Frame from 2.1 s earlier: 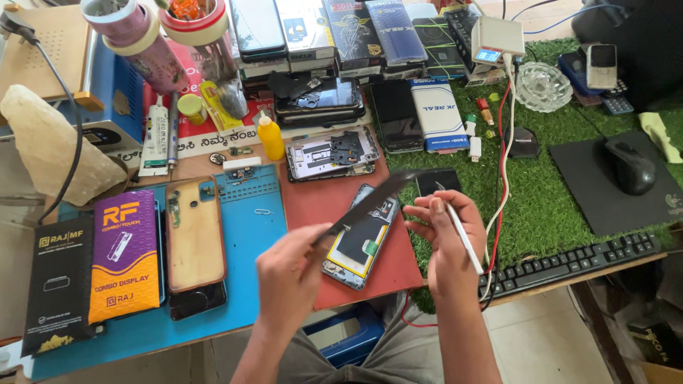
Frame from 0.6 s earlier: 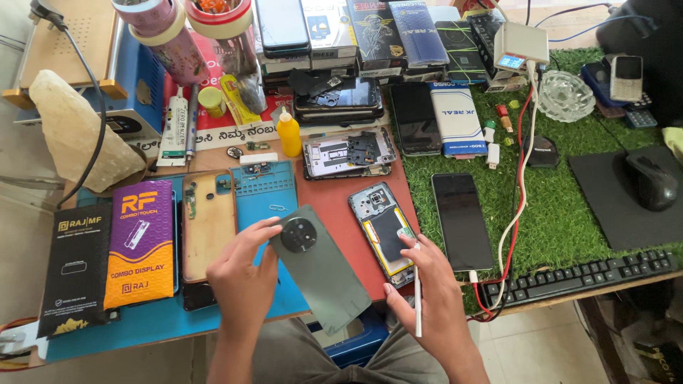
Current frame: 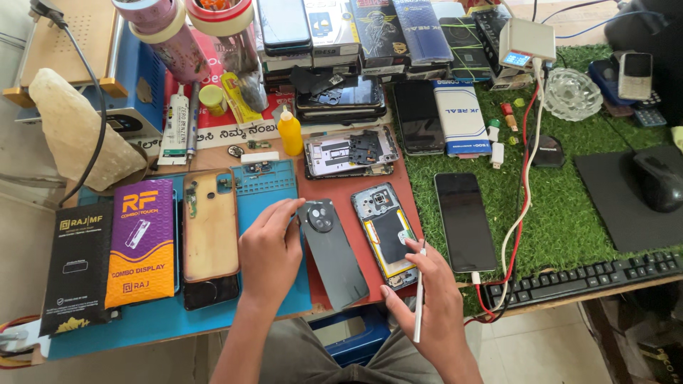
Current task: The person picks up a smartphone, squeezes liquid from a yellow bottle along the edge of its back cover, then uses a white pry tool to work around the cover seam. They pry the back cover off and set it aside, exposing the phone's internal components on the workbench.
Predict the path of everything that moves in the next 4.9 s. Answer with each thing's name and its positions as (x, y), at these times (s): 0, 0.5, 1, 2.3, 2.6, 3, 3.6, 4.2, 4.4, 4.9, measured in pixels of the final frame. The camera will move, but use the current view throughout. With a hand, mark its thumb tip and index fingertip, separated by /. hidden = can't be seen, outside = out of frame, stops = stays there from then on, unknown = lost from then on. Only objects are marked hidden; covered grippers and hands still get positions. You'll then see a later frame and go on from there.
dark green phone back cover: (334, 254) (332, 254) (332, 255) (343, 269) (345, 261) (340, 273) (338, 277) (366, 280) (370, 282) (375, 282)
white pry tool: (419, 293) (418, 297) (417, 298) (380, 325) (408, 316) (405, 309) (403, 317) (413, 325) (415, 329) (441, 317)
left hand: (292, 219)/(301, 201) (293, 227)/(305, 207) (315, 236)/(298, 214) (347, 251)/(322, 216) (328, 265)/(294, 238) (312, 259)/(306, 240) (305, 254)/(313, 240) (362, 327)/(340, 232) (360, 328)/(347, 240) (358, 320)/(360, 251)
right hand: (385, 290)/(411, 254) (385, 291)/(408, 257) (385, 291)/(409, 258) (341, 327)/(372, 285) (368, 290)/(365, 269) (367, 293)/(361, 272) (362, 299)/(359, 279) (395, 298)/(390, 285) (398, 298)/(393, 292) (392, 310)/(424, 290)

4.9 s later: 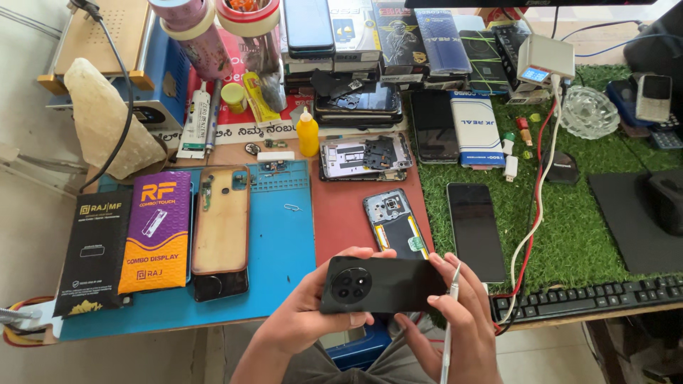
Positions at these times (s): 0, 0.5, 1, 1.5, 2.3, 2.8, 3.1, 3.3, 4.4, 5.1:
dark green phone back cover: (385, 285) (399, 277) (464, 250) (480, 235) stops
opened smartphone with yellow-edged battery: (397, 233) (397, 233) (397, 233) (397, 233) (398, 238) (379, 243) (367, 242) (369, 241) (376, 243) (376, 243)
white pry tool: (449, 324) (459, 330) (495, 316) (501, 285) (426, 291) (428, 274) (422, 256) (441, 266) (482, 302) (480, 304)
left hand: (366, 322)/(372, 254) (364, 290)/(377, 266) (376, 279)/(376, 254) (381, 290)/(381, 262) (365, 279)/(372, 255) (368, 279)/(361, 234) (366, 274)/(354, 220) (362, 268)/(349, 214) (374, 273)/(360, 224) (372, 275)/(342, 220)
right hand: (399, 315)/(434, 296) (403, 322)/(450, 298) (448, 288)/(498, 284) (463, 263)/(509, 259) (385, 286)/(427, 263) (400, 286)/(420, 252) (402, 272)/(406, 238) (416, 245)/(417, 227) (457, 287)/(457, 280) (451, 290)/(454, 287)

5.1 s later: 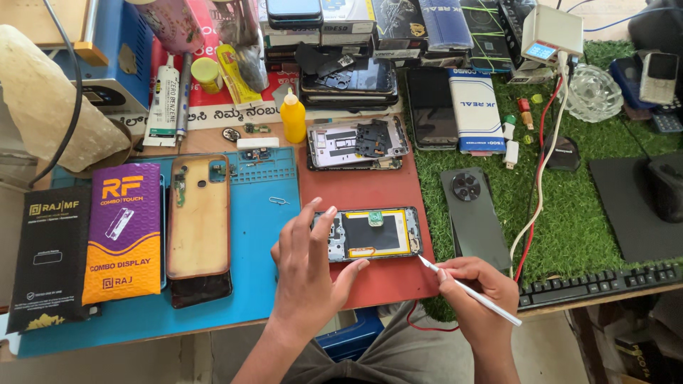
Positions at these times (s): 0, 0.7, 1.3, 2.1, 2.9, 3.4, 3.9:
white pry tool: (472, 291) (486, 286) (476, 289) (473, 281) (468, 289) stops
right hand: (443, 277)/(446, 275) (461, 272)/(457, 261) (449, 280)/(450, 270) (446, 277)/(447, 271) (444, 278)/(446, 272) stops

